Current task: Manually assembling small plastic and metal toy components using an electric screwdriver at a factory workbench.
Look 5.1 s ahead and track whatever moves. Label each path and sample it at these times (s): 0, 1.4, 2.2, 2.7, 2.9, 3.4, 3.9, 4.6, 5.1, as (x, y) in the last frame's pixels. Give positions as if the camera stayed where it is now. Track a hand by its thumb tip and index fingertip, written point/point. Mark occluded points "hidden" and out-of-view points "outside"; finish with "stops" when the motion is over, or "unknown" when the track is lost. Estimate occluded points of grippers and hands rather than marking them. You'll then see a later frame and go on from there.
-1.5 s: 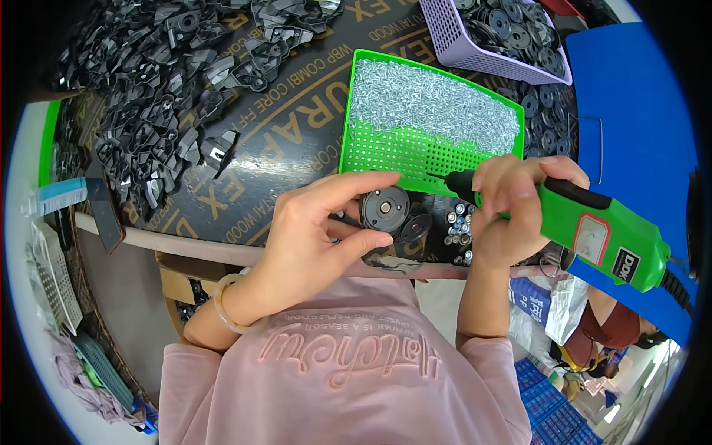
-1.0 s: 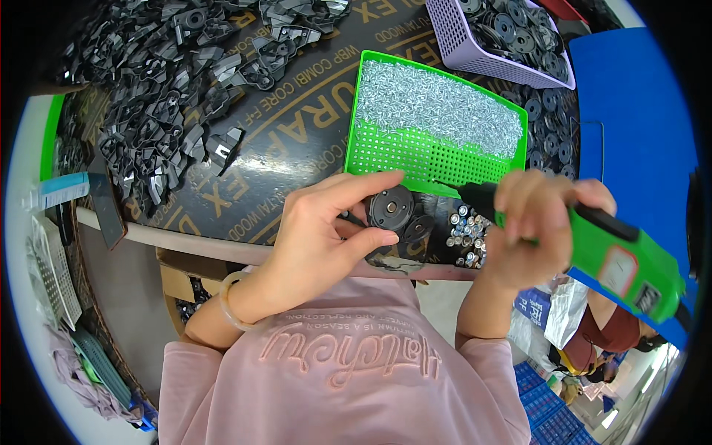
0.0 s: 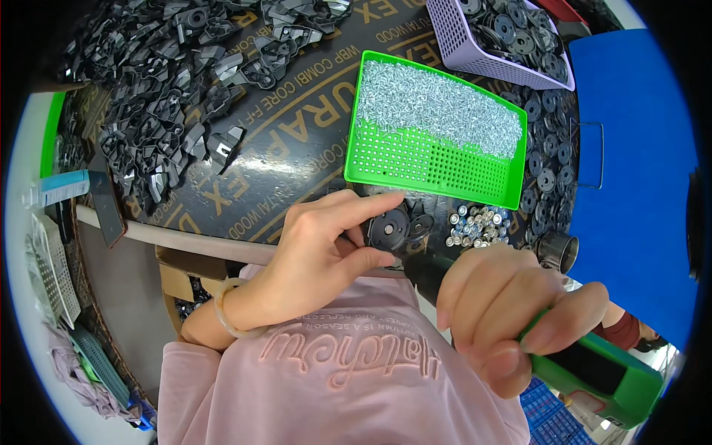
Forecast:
green electric screwdriver: (551, 350) (566, 225) (577, 319) (558, 309) (549, 313) (578, 221) (583, 229) (566, 291) (559, 307)
black plastic assembly with round disc: hidden (330, 211) (379, 220) (382, 224) (381, 225) (379, 222) (382, 218) (391, 225) (391, 229)
left hand: (373, 258)/(400, 198) (333, 222)/(318, 207) (375, 249)/(387, 194) (372, 251)/(388, 197) (373, 253)/(388, 198) (374, 248)/(387, 194) (381, 242)/(390, 192) (382, 251)/(399, 200) (383, 256)/(402, 202)
right hand: (488, 374)/(553, 332) (516, 180)/(553, 168) (563, 325)/(604, 281) (530, 315)/(570, 277) (511, 319)/(549, 284) (536, 179)/(574, 160) (543, 178)/(582, 165) (536, 305)/(584, 255) (520, 327)/(568, 278)

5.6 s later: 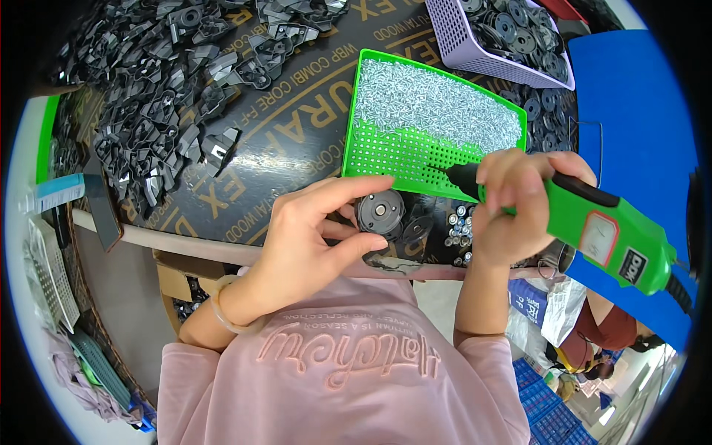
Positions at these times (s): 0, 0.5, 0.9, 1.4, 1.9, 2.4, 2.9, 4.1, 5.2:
green electric screwdriver: (573, 214) (582, 231) (565, 340) (551, 339) (535, 356) (609, 294) (576, 214) (569, 325) (591, 282)
black plastic assembly with round disc: (380, 210) (380, 208) (385, 213) (388, 219) (376, 226) (194, 278) hidden hidden hidden
left hand: (378, 242)/(389, 180) (375, 237)/(385, 179) (372, 241)/(389, 186) (375, 244)/(394, 191) (369, 252)/(382, 199) (184, 308)/(185, 265) (380, 238)/(382, 206) (376, 252)/(391, 198) (373, 250)/(386, 197)
right hand: (531, 169)/(566, 152) (546, 179)/(583, 168) (531, 375)/(589, 322) (513, 364)/(570, 311) (473, 373)/(533, 332) (615, 298)/(641, 258) (530, 168)/(564, 149) (552, 339)/(596, 293) (560, 259)/(594, 225)

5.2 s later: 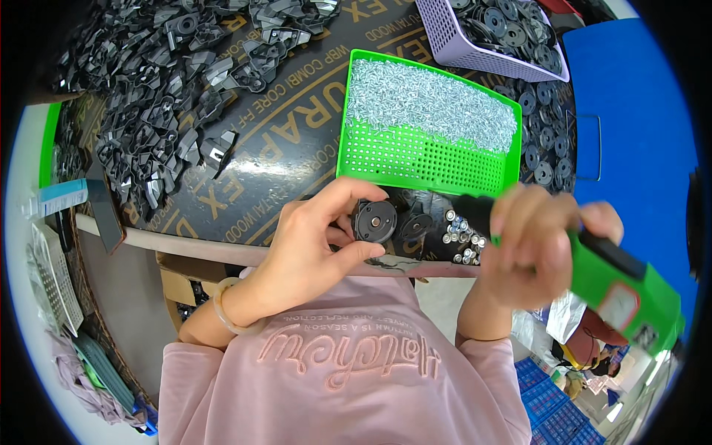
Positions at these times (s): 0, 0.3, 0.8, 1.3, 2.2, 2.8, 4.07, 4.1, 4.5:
green electric screwdriver: (590, 267) (561, 217) (582, 246) (569, 293) (550, 312) (583, 206) (549, 311) (548, 310) (530, 317)
black plastic assembly with round disc: (375, 221) (380, 220) (382, 220) (391, 231) (389, 235) (379, 219) (385, 214) (385, 214) (377, 217)
left hand: (370, 247)/(381, 194) (377, 246)/(386, 195) (380, 244)/(389, 194) (378, 257)/(398, 206) (380, 258)/(399, 208) (371, 245)/(383, 191) (384, 248)/(391, 194) (385, 247)/(392, 194) (378, 251)/(386, 198)
right hand: (555, 245)/(589, 208) (511, 174)/(545, 159) (545, 212)/(583, 187) (535, 295)/(583, 247) (502, 317)/(551, 275) (540, 164)/(574, 140) (496, 330)/(555, 274) (495, 329)/(554, 276) (445, 339)/(514, 293)

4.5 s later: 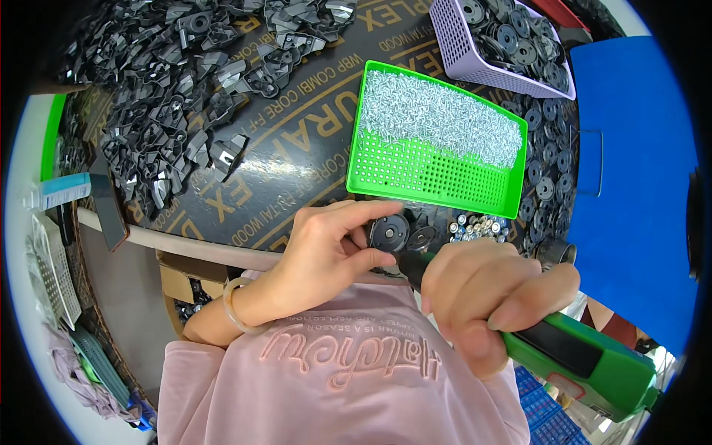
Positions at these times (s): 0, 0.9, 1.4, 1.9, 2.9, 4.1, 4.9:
green electric screwdriver: (528, 336) (596, 277) (575, 228) (560, 219) (578, 325) (580, 275) (570, 315)
black plastic assembly with round disc: (421, 238) (421, 238) (416, 240) (376, 248) (386, 224) (389, 237) (397, 237)
left hand: (384, 261)/(394, 210) (312, 272)/(301, 251) (409, 247)/(406, 225) (366, 248)/(367, 216) (381, 249)/(386, 197) (383, 264)/(392, 214) (386, 261)/(398, 209)
right hand: (450, 352)/(516, 314) (582, 268)/(617, 233) (533, 188)/(568, 170) (504, 172)/(546, 159) (553, 341)/(593, 295) (546, 256)/(583, 217) (543, 324)/(585, 278)

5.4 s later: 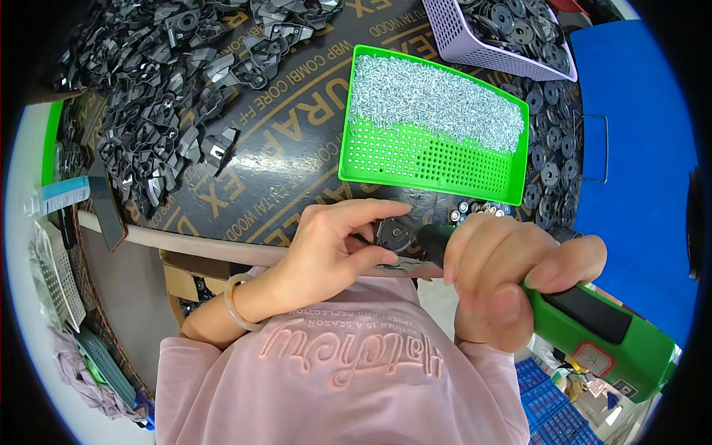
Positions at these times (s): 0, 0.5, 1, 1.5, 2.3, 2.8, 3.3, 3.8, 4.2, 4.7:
green electric screwdriver: (551, 306) (579, 298) (566, 211) (573, 319) (526, 330) (551, 342) (546, 336) (538, 323) (534, 332) (525, 347)
black plastic assembly with round disc: (396, 233) (392, 233) (383, 222) (385, 220) (388, 223) (392, 233) (392, 216) (388, 209) (387, 219) (388, 227)
left hand: (380, 255)/(399, 208) (377, 257)/(396, 210) (373, 250)/(386, 198) (379, 246)/(389, 195) (375, 246)/(394, 194) (380, 250)/(397, 202) (386, 239)/(385, 233) (382, 238)/(387, 222) (383, 246)/(398, 206) (383, 254)/(399, 212)
right hand: (502, 318)/(550, 268) (547, 310)/(592, 252) (498, 160)/(545, 143) (542, 326)/(596, 282) (469, 343)/(533, 296) (514, 358)/(576, 311) (511, 355)/(571, 303) (492, 344)/(544, 293) (492, 350)/(546, 301) (470, 362)/(535, 320)

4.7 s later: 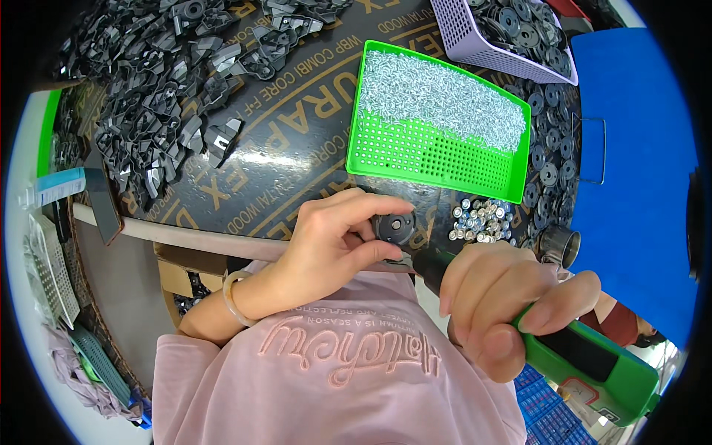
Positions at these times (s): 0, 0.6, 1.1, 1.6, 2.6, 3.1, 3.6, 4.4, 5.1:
green electric screwdriver: (536, 339) (553, 344) (610, 265) (622, 264) stops
black plastic assembly with round disc: (394, 224) (328, 271) hidden hidden hidden hidden hidden hidden hidden
black plastic bracket: hidden hidden hidden hidden hidden (258, 155) (329, 229) (379, 243) (378, 238)
small silver metal bearing: hidden hidden hidden hidden hidden hidden hidden (390, 252) (377, 236)
left hand: (388, 250)/(406, 208) (318, 303)/(337, 242) (171, 231)/(164, 193) (320, 16)/outside (210, 95)/(203, 84) (236, 142)/(249, 111) (309, 228)/(333, 181) (374, 268)/(386, 208) (362, 250)/(384, 212)
right hand: (489, 354)/(550, 311) (522, 395)/(575, 323) (621, 313)/(641, 230) (603, 350)/(622, 342) (479, 247)/(483, 243) (463, 250)/(474, 239) (473, 247)/(482, 239) (397, 253)/(401, 247) (494, 240)/(501, 236)

